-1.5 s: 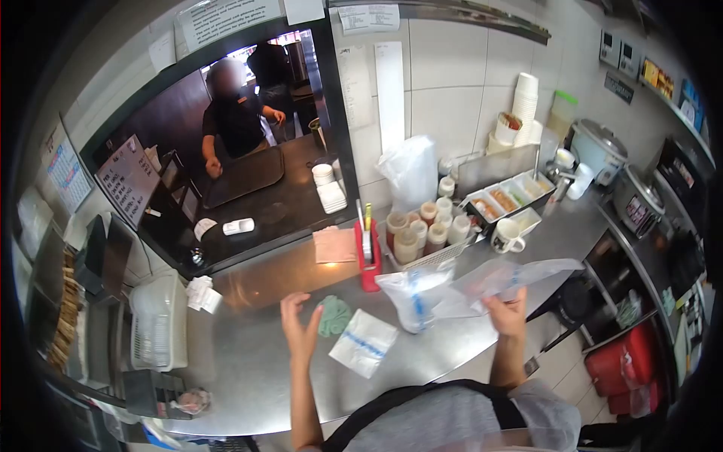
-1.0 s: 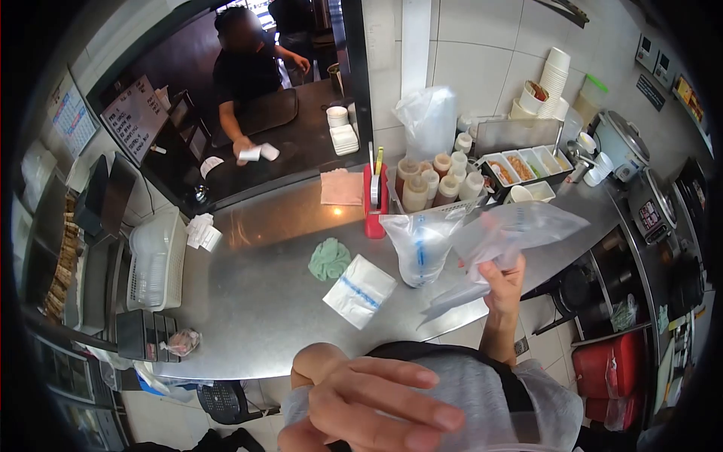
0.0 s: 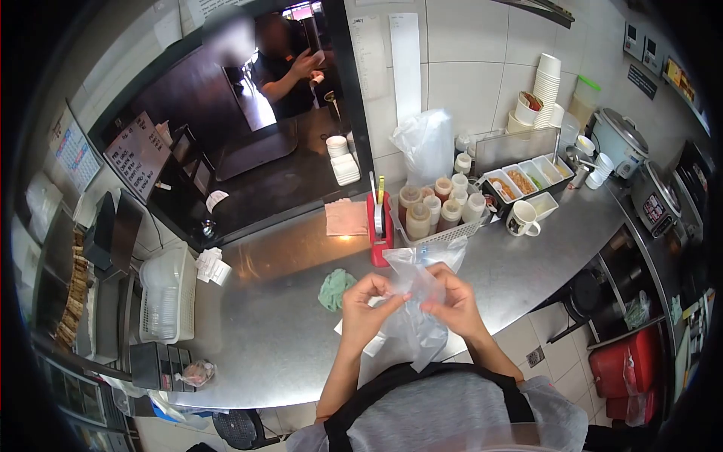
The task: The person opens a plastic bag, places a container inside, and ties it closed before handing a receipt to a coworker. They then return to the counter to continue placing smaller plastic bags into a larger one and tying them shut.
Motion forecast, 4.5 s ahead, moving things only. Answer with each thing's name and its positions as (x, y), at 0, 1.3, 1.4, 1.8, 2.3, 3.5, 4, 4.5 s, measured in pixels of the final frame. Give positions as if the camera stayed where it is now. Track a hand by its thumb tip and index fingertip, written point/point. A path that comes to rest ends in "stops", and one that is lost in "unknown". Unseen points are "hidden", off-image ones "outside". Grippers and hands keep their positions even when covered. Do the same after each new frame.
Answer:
clear plastic bag with blue stripe: (415, 307) (432, 319) (431, 326) (427, 329) (432, 335) (437, 286) (433, 274) (430, 274)
left hand: (401, 294)/(394, 290) (421, 294)/(414, 296) (425, 297)/(418, 297) (418, 302)/(413, 301) (411, 322)/(420, 329) (411, 259)/(413, 253) (408, 277)/(407, 274) (397, 291)/(397, 285)
right hand: (420, 301)/(426, 285) (435, 295)/(435, 290) (429, 304)/(429, 296) (431, 303)/(428, 287) (450, 297)/(445, 312) (447, 268)/(444, 254) (446, 277)/(442, 270) (446, 289)/(450, 272)

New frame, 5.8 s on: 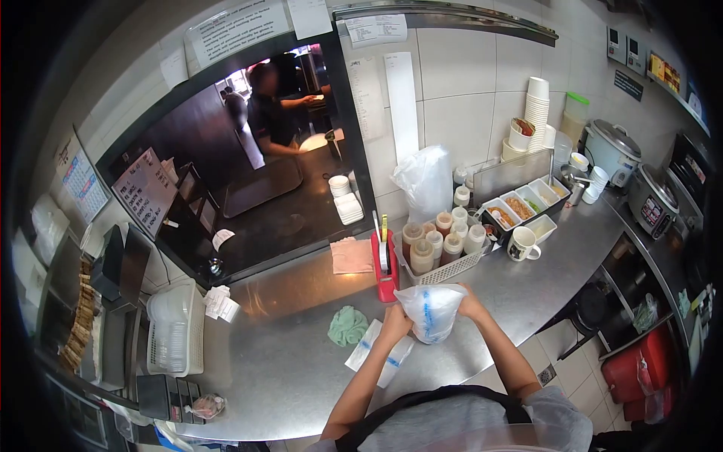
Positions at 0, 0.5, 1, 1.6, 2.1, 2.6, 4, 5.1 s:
clear plastic bag with blue stripe: hidden hidden hidden (383, 353) (383, 353) (325, 326) (407, 360) (426, 366)
clear plastic bag with blue stripe: hidden hidden hidden hidden hidden hidden (484, 353) (473, 371)
left hand: (414, 311)/(413, 305) (412, 307)/(415, 303) (433, 339)/(422, 304) (334, 332)/(332, 329) (379, 359)/(376, 353) (313, 335)/(321, 325) (397, 337)/(390, 339) (401, 336)/(411, 341)
right hand: (441, 303)/(439, 294) (439, 297)/(435, 292) (442, 311)/(442, 292) (431, 326)/(452, 293) (432, 331)/(445, 294) (438, 340)/(476, 296) (476, 337)/(476, 334) (465, 348)/(460, 352)

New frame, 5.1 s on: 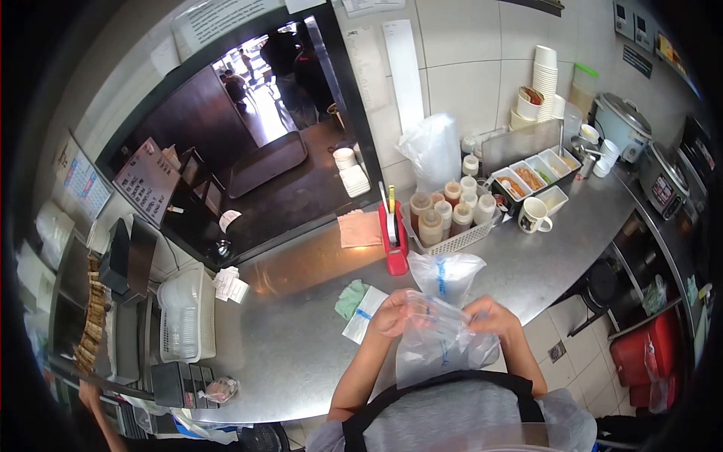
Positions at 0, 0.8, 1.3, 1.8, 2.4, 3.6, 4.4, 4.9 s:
upright container covered with layered plastic bags: (445, 278) (445, 278) (445, 278) (445, 278) (438, 281) (423, 347) (431, 309) (447, 271)
clear plastic bag with blue stripe: (435, 342) (461, 270) (454, 277) (446, 276) (441, 276) (429, 344) (438, 305) (451, 266)
clear plastic bag with blue stripe: (483, 348) (482, 329) (474, 328) (474, 326) (469, 325) hidden (470, 345) (486, 324)
left hand: (409, 312)/(420, 317) (431, 263)/(427, 261) (427, 270)/(426, 272) (423, 302)/(418, 289) (431, 301)/(426, 291) (419, 344)/(418, 339) (457, 332)/(445, 296) (384, 302)/(369, 284)
right hand: (476, 324)/(470, 328) (469, 269)/(464, 263) (463, 278)/(460, 268) (471, 291)/(473, 275) (459, 293)/(464, 278) (453, 336)/(453, 329) (458, 334)/(457, 308) (478, 310)/(477, 308)

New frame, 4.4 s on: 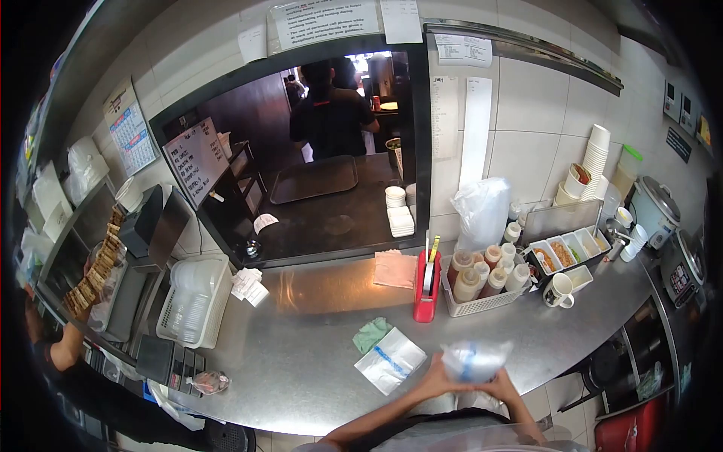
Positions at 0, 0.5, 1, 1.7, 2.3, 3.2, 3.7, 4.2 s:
upright container covered with layered plastic bags: (473, 364) (501, 333) stops
clear plastic bag with blue stripe: (473, 360) (497, 329) (497, 329) (497, 329) (497, 329) hidden hidden hidden
clear plastic bag with blue stripe: (478, 401) (500, 384) (453, 378) (440, 378) (461, 386) (498, 361) (489, 334) (481, 336)
left hand: (470, 388)/(467, 352) (406, 346)/(397, 326) (390, 351)/(389, 343) (424, 348)/(426, 346) (440, 351)/(439, 354) (479, 335)/(477, 335) (468, 318)/(467, 313) (458, 337)/(459, 332)
right hand: (470, 390)/(475, 365) (495, 371)/(494, 369) (450, 373)/(444, 357) (467, 348)/(469, 346) (455, 377)/(450, 372) (523, 326)/(517, 323) (503, 326)/(498, 320) (491, 338)/(488, 330)

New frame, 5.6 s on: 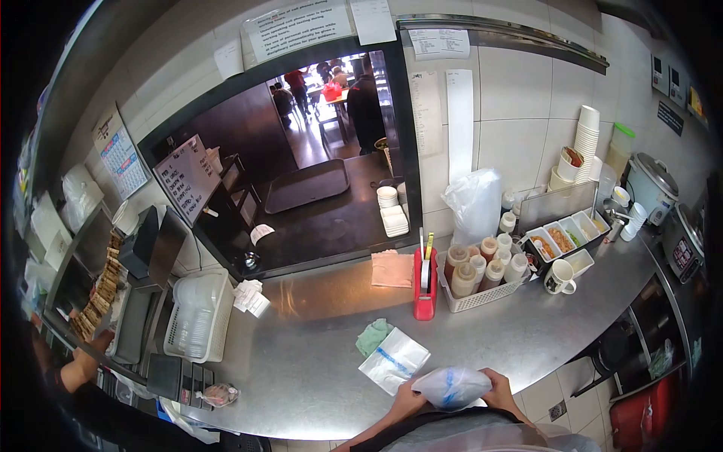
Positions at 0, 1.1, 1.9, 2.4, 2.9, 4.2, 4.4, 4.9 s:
upright container covered with layered plastic bags: (452, 389) (456, 387) (473, 337) stops
clear plastic bag with blue stripe: (452, 386) (455, 386) (473, 334) stops
clear plastic bag with blue stripe: (394, 362) (394, 362) (394, 362) (383, 337) (438, 384) (420, 383) (457, 391) (460, 392)
left hand: (431, 389)/(432, 378) (442, 396)/(445, 376) (381, 350)/(376, 345) (355, 340)/(362, 335) (402, 374)/(414, 368) (443, 368)/(442, 359) (459, 375)/(450, 370) (453, 368)/(456, 383)
right hand: (470, 389)/(473, 378) (461, 406)/(463, 370) (468, 367)/(486, 330) (499, 354)/(528, 318) (449, 380)/(449, 361) (492, 370)/(490, 360) (466, 387)/(461, 382) (487, 383)/(484, 390)

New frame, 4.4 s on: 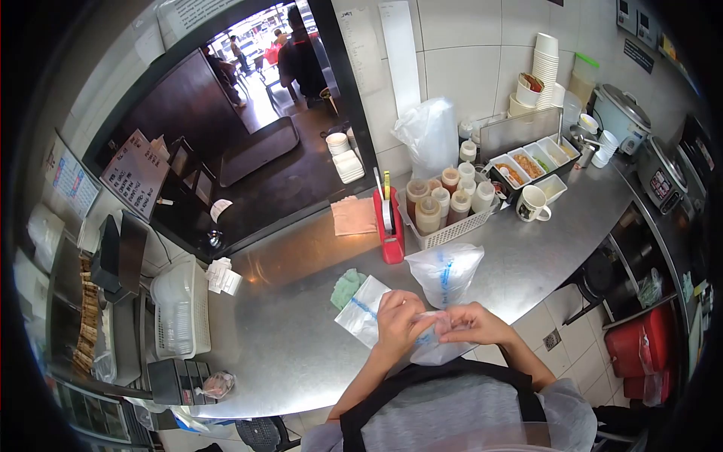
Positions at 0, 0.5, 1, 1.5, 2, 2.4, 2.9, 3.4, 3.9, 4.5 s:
clear plastic bag with blue stripe: (435, 339) (438, 341) (450, 275) (447, 274) (450, 273) (449, 278) (444, 274) stops
clear plastic bag with blue stripe: hidden hidden hidden (465, 314) (459, 312) (461, 325) (469, 320) (472, 308) (482, 315) (429, 322)
left hand: (437, 319)/(425, 315) (428, 313)/(435, 328) (434, 254)/(431, 246) (432, 267)/(425, 258) (426, 272)/(428, 267) (425, 293)/(424, 276) (425, 283)/(426, 273) (418, 278)/(421, 275) (341, 285)/(340, 282) (425, 324)/(423, 312)
right hand: (446, 332)/(440, 327) (468, 325)/(467, 333) (477, 249)/(475, 248) (466, 257)/(465, 253) (461, 267)/(459, 257) (469, 280)/(469, 269) (464, 280)/(464, 268) (458, 269)/(457, 261) (478, 288)/(481, 298) (430, 304)/(424, 303)

